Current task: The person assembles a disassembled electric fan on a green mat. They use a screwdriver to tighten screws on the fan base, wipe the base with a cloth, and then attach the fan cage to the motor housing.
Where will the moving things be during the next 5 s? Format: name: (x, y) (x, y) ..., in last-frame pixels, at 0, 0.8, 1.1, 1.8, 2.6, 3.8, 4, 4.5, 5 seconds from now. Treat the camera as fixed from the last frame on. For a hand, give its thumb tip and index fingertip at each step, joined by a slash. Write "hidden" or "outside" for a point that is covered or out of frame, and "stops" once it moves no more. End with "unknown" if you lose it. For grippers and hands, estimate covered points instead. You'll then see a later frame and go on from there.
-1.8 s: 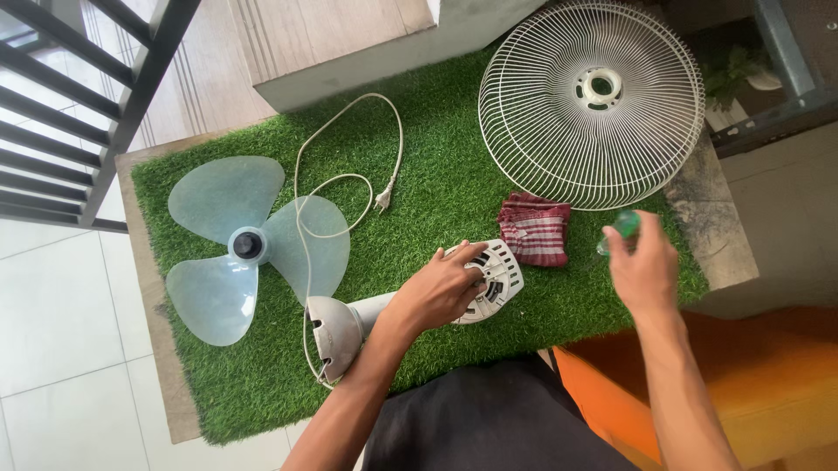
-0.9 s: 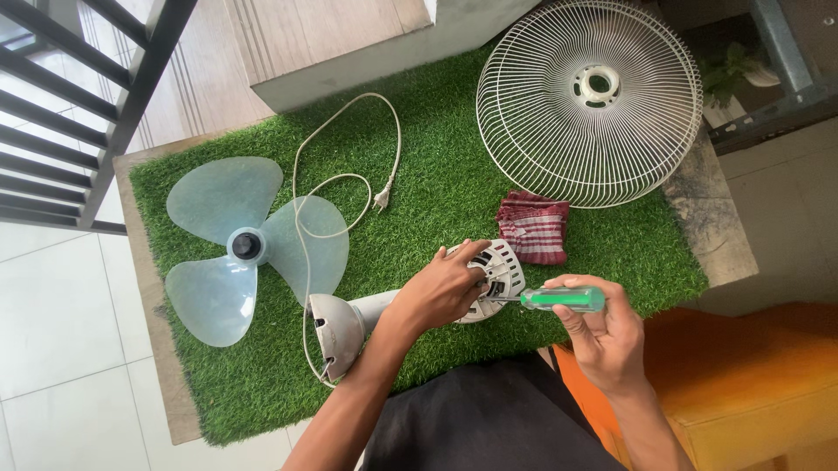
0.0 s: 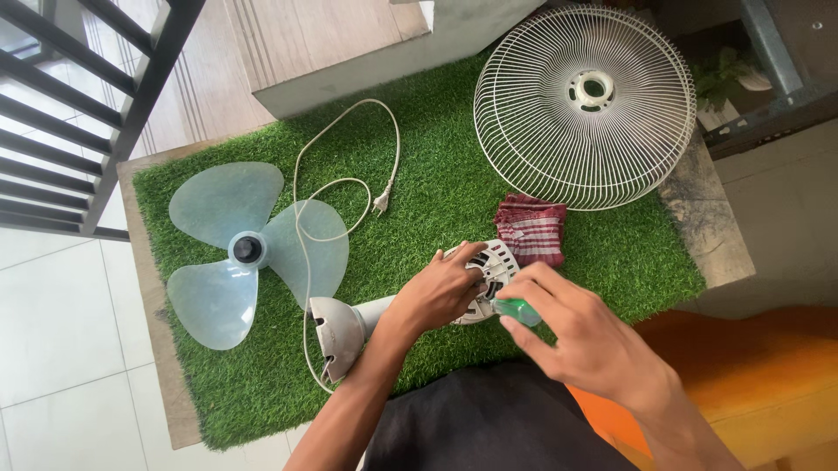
right hand: (505, 325)/(508, 298) (519, 312)/(531, 281) (521, 313)/(519, 287) (509, 323)/(508, 297) (516, 327)/(512, 297) (510, 322)/(511, 292) (512, 322)/(509, 293) (510, 323)/(513, 291) (509, 320)/(505, 291)

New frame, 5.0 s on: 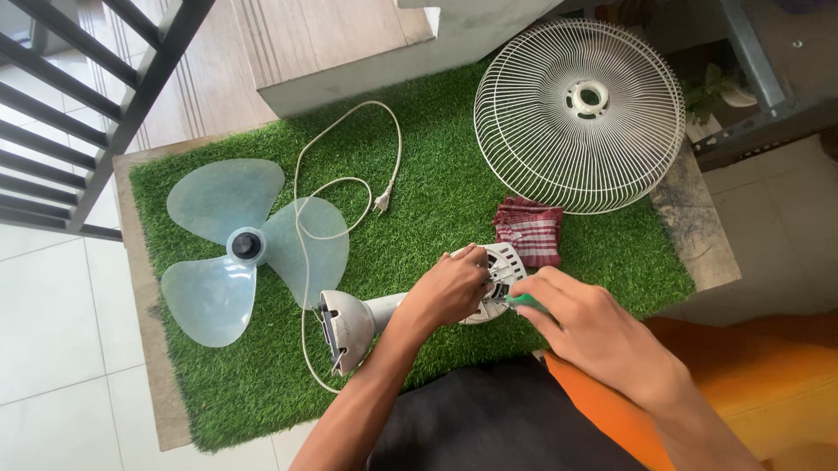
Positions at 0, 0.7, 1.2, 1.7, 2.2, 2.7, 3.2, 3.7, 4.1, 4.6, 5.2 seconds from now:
green-handled screwdriver: (520, 301) (521, 310) (519, 308) (525, 305) (521, 288) (511, 307) (504, 308) (499, 268) (480, 285) (484, 280) (473, 293)
white fan body with motor housing, base and cord: (394, 307) (393, 311) (393, 311) (394, 314) (402, 307) (399, 307) (401, 299) (412, 279) (412, 285) (412, 281) (411, 277)
left hand: (491, 288)/(479, 287) (488, 289)/(474, 290) (489, 288)/(475, 287) (490, 292)/(488, 278) (492, 277)/(483, 278) (465, 255)/(465, 291) (472, 253)/(479, 291) (466, 233)/(490, 273) (471, 238)/(475, 281) (471, 233)/(488, 269) (484, 238)/(502, 272)
right hand: (517, 316)/(514, 288) (516, 327)/(516, 295) (516, 328)/(513, 291) (515, 323)/(513, 298) (506, 305)/(502, 283) (496, 323)/(495, 297) (477, 319)/(495, 307) (476, 277)/(488, 234) (475, 295)/(463, 265) (484, 292)/(476, 259) (461, 311)/(454, 273)

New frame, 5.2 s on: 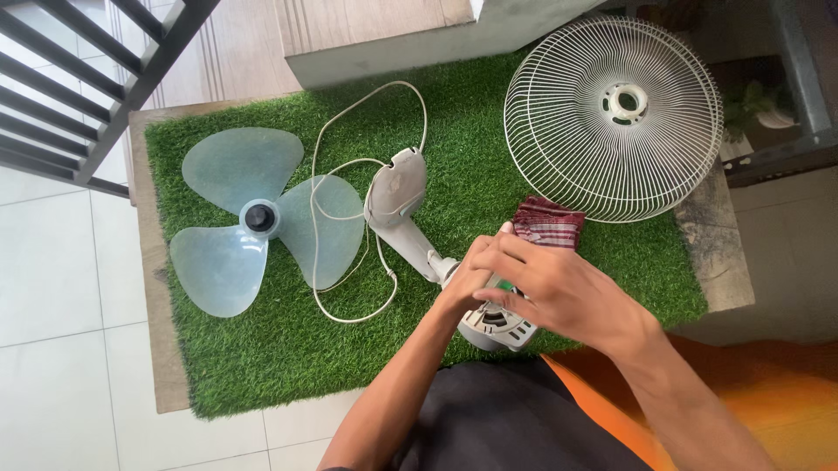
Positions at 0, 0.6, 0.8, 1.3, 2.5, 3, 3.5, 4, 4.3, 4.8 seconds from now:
green-handled screwdriver: (503, 284) (490, 281) (490, 280) (485, 298) (535, 348) (558, 368) (573, 369) (586, 358) stops
white fan body with motor housing, base and cord: (431, 262) (424, 260) (423, 263) (425, 263) (423, 246) (437, 249) (457, 255) (465, 261) (469, 262) (472, 259)
left hand: (511, 229)/(524, 265) (502, 231)/(517, 273) (497, 236)/(514, 267) (426, 286)/(441, 289) (450, 254)/(412, 243) (464, 257)/(417, 244) (484, 259)/(429, 243) (496, 265)/(436, 251) stops
right hand: (488, 301)/(485, 262) (484, 297)/(481, 261) (483, 299)/(483, 265) (480, 317)/(486, 281) (544, 369)/(549, 342) (572, 390)/(583, 370) (585, 395)/(599, 381) (600, 377)/(604, 360) (595, 359)/(592, 354) (590, 364)/(588, 356)

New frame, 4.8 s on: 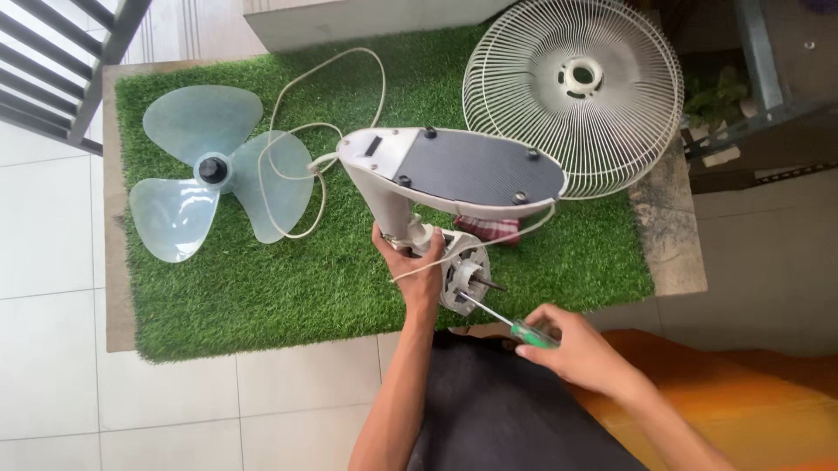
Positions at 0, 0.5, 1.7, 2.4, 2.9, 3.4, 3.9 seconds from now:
green-handled screwdriver: (520, 330) (521, 327) (520, 323) (518, 316) (516, 317) (510, 308) (508, 316)
white fan body with motor housing, base and cord: (414, 226) (405, 226) (408, 224) (408, 219) (400, 220) stops
right hand: (523, 340)/(526, 333) (530, 344)/(535, 327) (529, 342)/(533, 323) (522, 330)/(523, 328) (521, 327)/(523, 319) (519, 332)/(527, 303) (517, 332)/(521, 310)

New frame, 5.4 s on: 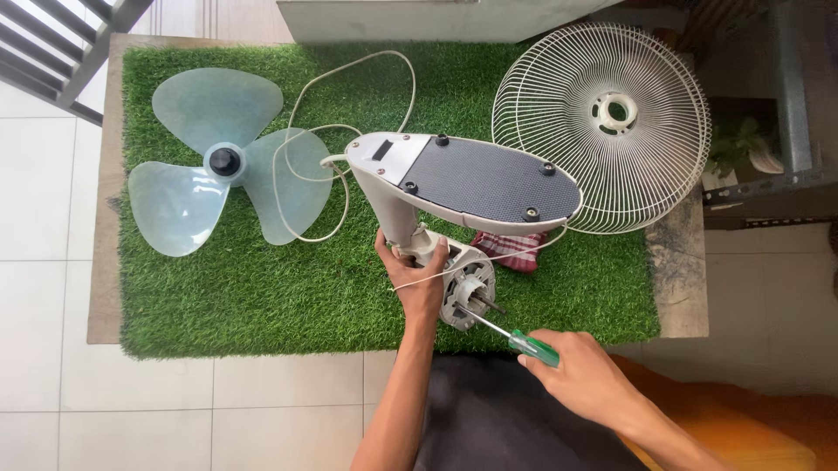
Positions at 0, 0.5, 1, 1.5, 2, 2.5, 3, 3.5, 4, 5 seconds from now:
green-handled screwdriver: (519, 340) (509, 351) (514, 301) (467, 259) (459, 257) (461, 257) (458, 252) (456, 254) (457, 257) (546, 331)
white fan body with motor housing, base and cord: (414, 234) (393, 228) (330, 254) (339, 261) (334, 251) (337, 248) (335, 237) (335, 238) (334, 240) (339, 243)
left hand: (445, 242)/(388, 223) (424, 233)/(371, 219) (350, 249)/(323, 260) (345, 267)/(334, 264) (406, 287)/(397, 264) (403, 275)/(407, 260) (399, 273)/(404, 260) (399, 273)/(402, 261) (400, 272)/(402, 260) (408, 276)/(408, 262)
right hand: (523, 357)/(530, 358) (511, 368)/(523, 358) (501, 324)/(510, 320) (440, 285)/(456, 273) (434, 286)/(452, 269) (433, 284)/(451, 271) (431, 282)/(446, 267) (434, 282)/(442, 265) (436, 284)/(444, 265) (546, 346)/(543, 340)

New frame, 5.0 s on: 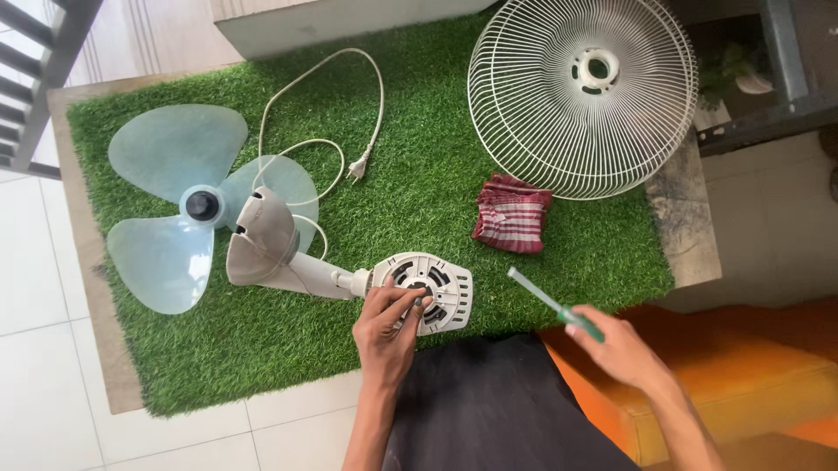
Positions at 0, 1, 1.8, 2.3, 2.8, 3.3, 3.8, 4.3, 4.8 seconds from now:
green-handled screwdriver: (566, 314) (534, 344) (542, 345) (542, 343) (542, 338) (571, 333) (553, 308) (541, 313) (529, 314)
white fan body with motor housing, base and cord: (347, 281) (348, 282) (347, 282) (348, 281) (348, 281) (353, 280) (370, 282) (381, 291) (383, 293)
left hand: (424, 300)/(422, 286) (426, 302)/(424, 288) (427, 302)/(425, 289) (427, 302)/(424, 290) (426, 304)/(424, 289) (433, 312)/(431, 299) (451, 323)/(453, 310) (462, 340)/(466, 326) (467, 342)/(468, 326)
right hand: (569, 330)/(564, 323) (536, 356)/(541, 357) (544, 357)/(549, 358) (544, 354)/(548, 358) (545, 349)/(549, 355) (578, 348)/(572, 337) (563, 327)/(558, 303) (561, 332)/(561, 312) (540, 331)/(532, 289)

